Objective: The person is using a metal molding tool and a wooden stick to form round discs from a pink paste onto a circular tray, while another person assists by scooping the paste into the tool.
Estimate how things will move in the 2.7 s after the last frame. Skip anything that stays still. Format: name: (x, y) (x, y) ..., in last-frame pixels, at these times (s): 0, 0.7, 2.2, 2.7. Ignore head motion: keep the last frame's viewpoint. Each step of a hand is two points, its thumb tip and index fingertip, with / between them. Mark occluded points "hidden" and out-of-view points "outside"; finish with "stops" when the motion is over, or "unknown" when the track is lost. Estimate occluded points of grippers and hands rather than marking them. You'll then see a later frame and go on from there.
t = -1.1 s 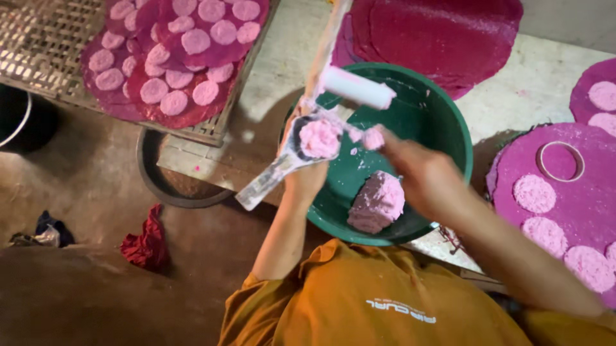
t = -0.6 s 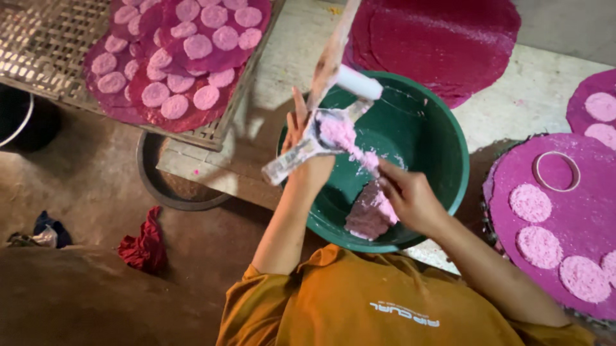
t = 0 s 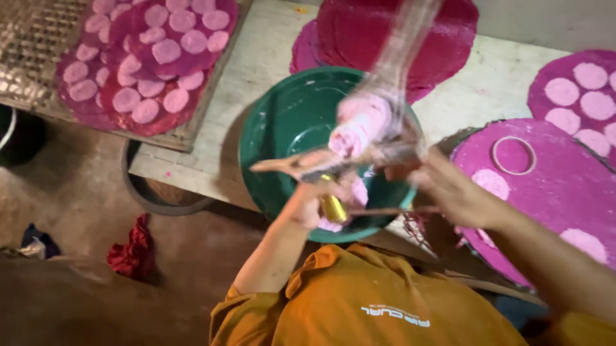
metal molding press with handles: (354, 154) (540, 266) outside (562, 200)
wooden stick: (390, 210) (393, 186) stops
pale ring mold: (514, 156) (514, 156) (499, 185) (515, 184)
left hand: (340, 194)/(347, 160) (566, 277)/(565, 257) (483, 214)/(490, 196) (505, 139)/(524, 124)
right hand: (410, 177)/(395, 139) (567, 286)/(601, 254) outside/(596, 242) outside/(568, 236)

